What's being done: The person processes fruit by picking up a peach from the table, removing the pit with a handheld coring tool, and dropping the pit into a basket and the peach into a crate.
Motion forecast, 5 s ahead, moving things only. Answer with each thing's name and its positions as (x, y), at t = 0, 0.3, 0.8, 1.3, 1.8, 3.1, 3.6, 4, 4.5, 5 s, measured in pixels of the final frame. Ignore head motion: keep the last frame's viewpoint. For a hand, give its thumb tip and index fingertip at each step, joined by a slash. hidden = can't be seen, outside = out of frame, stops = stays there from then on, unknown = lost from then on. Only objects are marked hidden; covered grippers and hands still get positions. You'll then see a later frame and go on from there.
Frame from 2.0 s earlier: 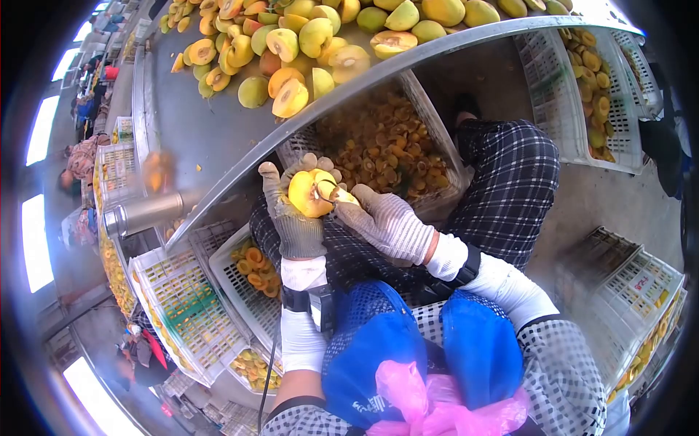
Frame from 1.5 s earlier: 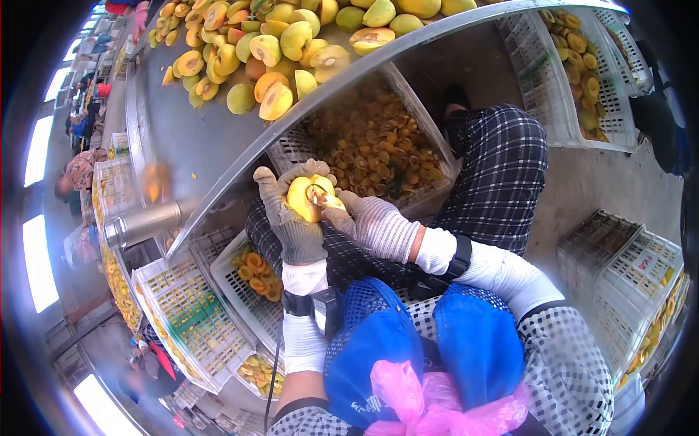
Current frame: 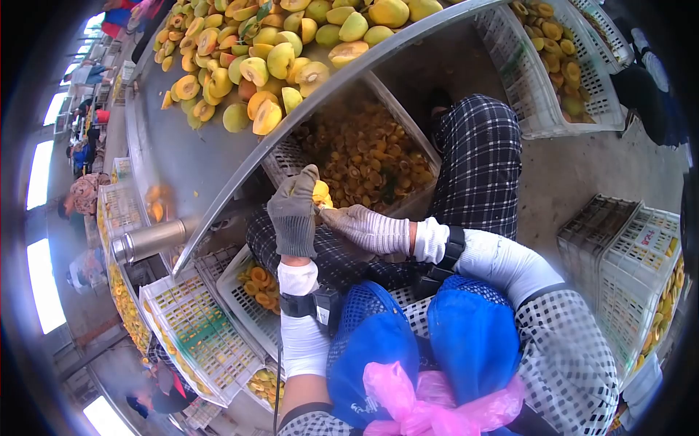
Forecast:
yellow peach half: (321, 194) (316, 196) (307, 199) (227, 264) hidden hidden hidden hidden hidden hidden
green-skinned peach half: (236, 117) (236, 117) (236, 117) (236, 117) (236, 117) (292, 212) (294, 196) (301, 194) (303, 205) (315, 199)
left hand: (308, 169)/(314, 175) (287, 177)/(301, 177) (270, 181)/(299, 177) (213, 252)/(210, 245) (228, 148)/(220, 142) (255, 201)/(276, 182) (250, 190)/(294, 169) (259, 176)/(304, 160) (285, 165)/(320, 175) (298, 177)/(308, 173)
right hand: (320, 209)/(335, 241) (315, 212)/(328, 242) (313, 222)/(320, 245) (322, 224)/(339, 215) (321, 209)/(338, 205) (311, 225)/(321, 224) (312, 215)/(311, 226) (316, 214)/(317, 231) (317, 222)/(318, 237) (317, 214)/(337, 247)

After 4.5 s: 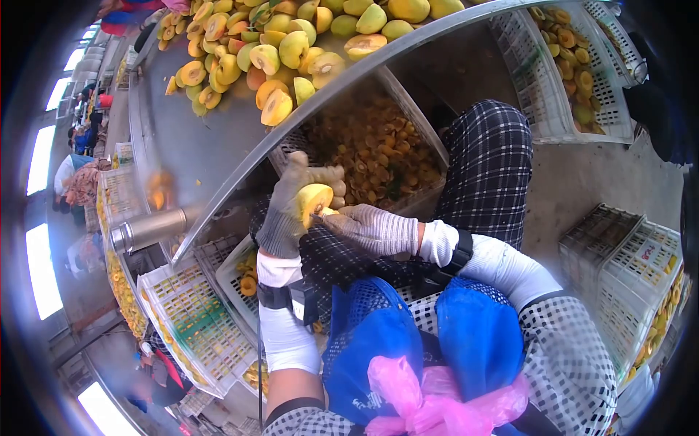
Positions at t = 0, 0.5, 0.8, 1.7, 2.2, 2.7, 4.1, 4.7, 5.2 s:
coring tool with wooden handle: (327, 213) (328, 219) (334, 202) (334, 180) (331, 174) (330, 189) (328, 198) stops
green-skinned peach half: (313, 202) (325, 196) (268, 241) hidden hidden hidden hidden hidden hidden
yellow-orange peach half: (276, 108) (276, 108) (276, 108) (282, 105) (292, 191) (270, 239) (310, 195) stops
left hand: (297, 160)/(331, 171) (309, 173)/(319, 168) (248, 225)/(249, 217) (293, 95)/(270, 105) (288, 185)/(281, 171) (235, 225)/(275, 192) (277, 183)/(300, 169) (276, 174)/(314, 167) (280, 168)/(314, 162)
right hand: (326, 220)/(325, 233) (327, 212)/(346, 246) (332, 216)/(336, 221) (334, 194)/(350, 192) (319, 195)/(317, 183) (329, 208)/(342, 200) (327, 208)/(334, 214) (327, 212)/(327, 222) (326, 210)/(328, 222)

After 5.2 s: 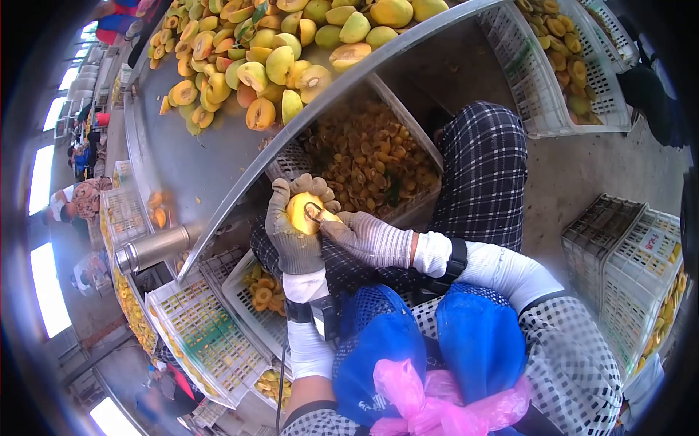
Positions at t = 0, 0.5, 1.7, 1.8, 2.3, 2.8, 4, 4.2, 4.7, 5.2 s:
coring tool with wooden handle: (325, 216) (320, 214) (331, 202) (331, 210) (327, 223) (328, 211) (331, 214) (328, 214) (328, 219) (331, 211)
yellow-orange peach half: (305, 213) (301, 213) (292, 216) (299, 223) (299, 234) (308, 213) (329, 198) (326, 200) hidden hidden
left hand: (272, 188)/(306, 179) (267, 191)/(305, 181) (254, 211)/(284, 192) (254, 230)/(276, 207) (265, 220)/(293, 202) (278, 197)/(305, 183) (311, 184)/(311, 176) (301, 179)/(312, 173) (222, 272)/(212, 270) (267, 158)/(253, 147)
right hand: (321, 225)/(325, 236) (319, 225)/(321, 235) (321, 227)/(325, 217) (319, 237)/(321, 217) (328, 241)/(341, 231) (326, 221)/(335, 221) (330, 220)/(334, 247) (328, 220)/(334, 250) (331, 234)/(349, 222) (333, 233)/(350, 220)

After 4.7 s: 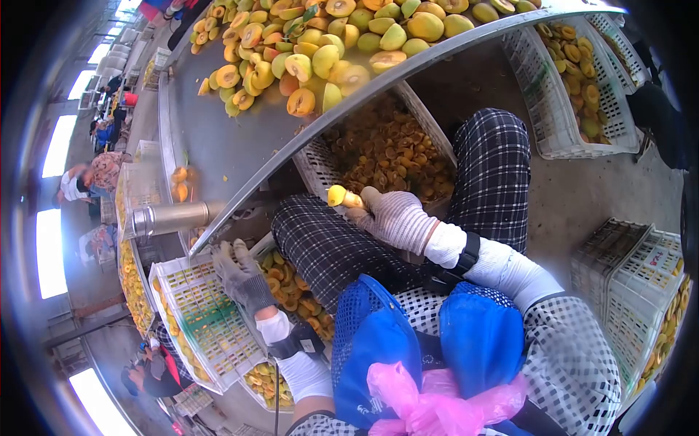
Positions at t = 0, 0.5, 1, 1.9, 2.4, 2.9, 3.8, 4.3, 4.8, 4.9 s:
coring tool with wooden handle: (351, 199) (355, 193) (360, 195) (361, 152) (333, 195) (336, 217) (353, 229) (359, 194) (345, 193) (351, 191)
orange peach half: (301, 102) (301, 102) (301, 102) (284, 136) (309, 219) (317, 204) (326, 198) hidden hidden hidden
yellow-green peach half: (298, 66) (298, 66) (298, 66) (298, 66) (298, 66) (298, 66) (298, 66) (298, 66) (306, 82) (293, 92)
left hand: (242, 237)/(231, 236) (309, 129)/(299, 118) (351, 139)/(351, 133) (283, 127)/(292, 122) (273, 207)/(305, 198) (288, 200)/(306, 189) (287, 187)/(324, 178) (265, 111)/(249, 85) (313, 89)/(295, 81) (298, 95)/(289, 94)
right hand: (352, 212)/(369, 206) (354, 212)/(371, 204) (357, 205)/(375, 201) (343, 173)/(345, 164) (325, 226)/(331, 220) (334, 233)/(343, 229) (356, 212)/(367, 249) (360, 182)/(363, 214) (343, 194)/(351, 215) (343, 199)/(352, 212)

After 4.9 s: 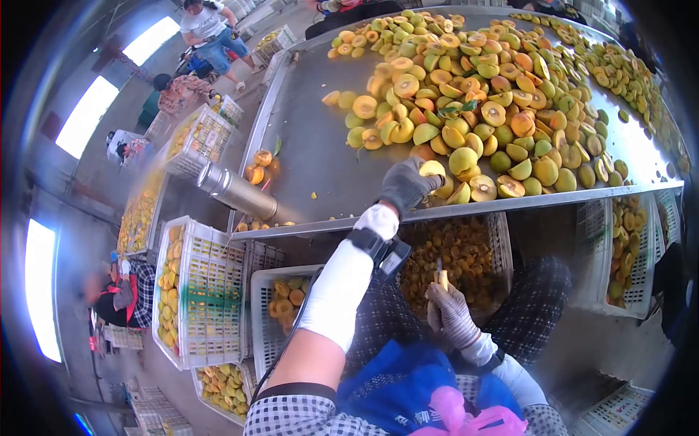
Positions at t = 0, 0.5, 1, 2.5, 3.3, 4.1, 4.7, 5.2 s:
coring tool with wooden handle: (440, 279) (412, 294) (441, 273) (429, 284) (436, 287) (435, 297) (433, 276) (439, 270)
yellow-green peach half: (433, 171) (379, 276) (419, 276) (428, 275) (441, 276) (432, 275) hidden hidden
golden peach half: (443, 189) (443, 189) (443, 189) (443, 189) (443, 189) (443, 189) (443, 189) (405, 197)
left hand: (439, 178)/(426, 169) (358, 253)/(380, 254) (417, 263)/(427, 249) (422, 249)/(432, 253) (442, 254)/(446, 259) (428, 251)/(441, 260) (322, 240)/(311, 237) (444, 192)/(449, 176)
right hand: (432, 283)/(430, 295) (412, 303)/(407, 304) (427, 281)/(436, 271) (429, 289)/(424, 289) (441, 286)/(430, 316) (440, 289)/(433, 320) (427, 287)/(437, 288) (434, 273)/(437, 280)

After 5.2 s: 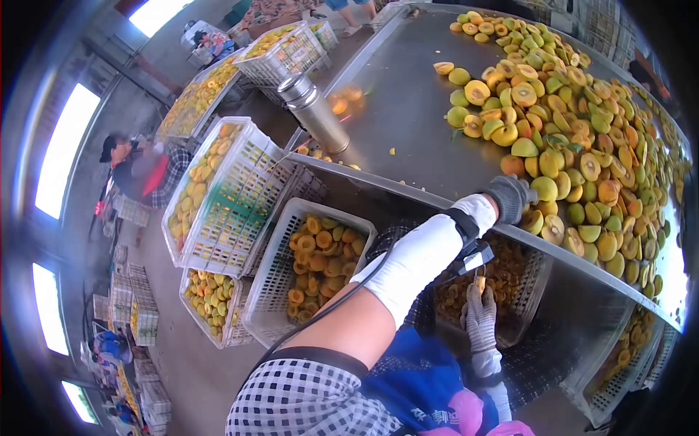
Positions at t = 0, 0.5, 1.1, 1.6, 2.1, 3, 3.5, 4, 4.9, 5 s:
coring tool with wooden handle: (479, 284) (488, 287) (474, 296) (464, 293) (459, 295) (475, 314) (483, 298) (489, 289) (479, 297) (481, 298)
golden peach half: (492, 198) (452, 188) (437, 264) (462, 280) (457, 285) (453, 271) hidden hidden hidden hidden
large yellow-green peach half: (543, 190) (543, 190) (543, 190) (543, 190) (543, 190) (543, 190) (543, 190) (480, 213) (485, 287) (488, 287)
left hand: (519, 214)/(530, 202) (425, 159)/(465, 177) (421, 227)/(454, 249) (453, 237)/(478, 271) (467, 242)/(468, 277) (454, 255)/(460, 253) (555, 200)/(538, 175) (479, 174)/(502, 204) (499, 266)/(503, 269) (500, 268)/(506, 272)
right hand: (474, 285)/(473, 293) (473, 296)/(480, 282) (462, 301)/(460, 299) (463, 302)/(461, 293) (454, 303)/(458, 302) (493, 307)/(466, 329) (494, 291)/(470, 306) (487, 296)/(474, 303) (478, 304)/(456, 310) (479, 304)/(458, 307)

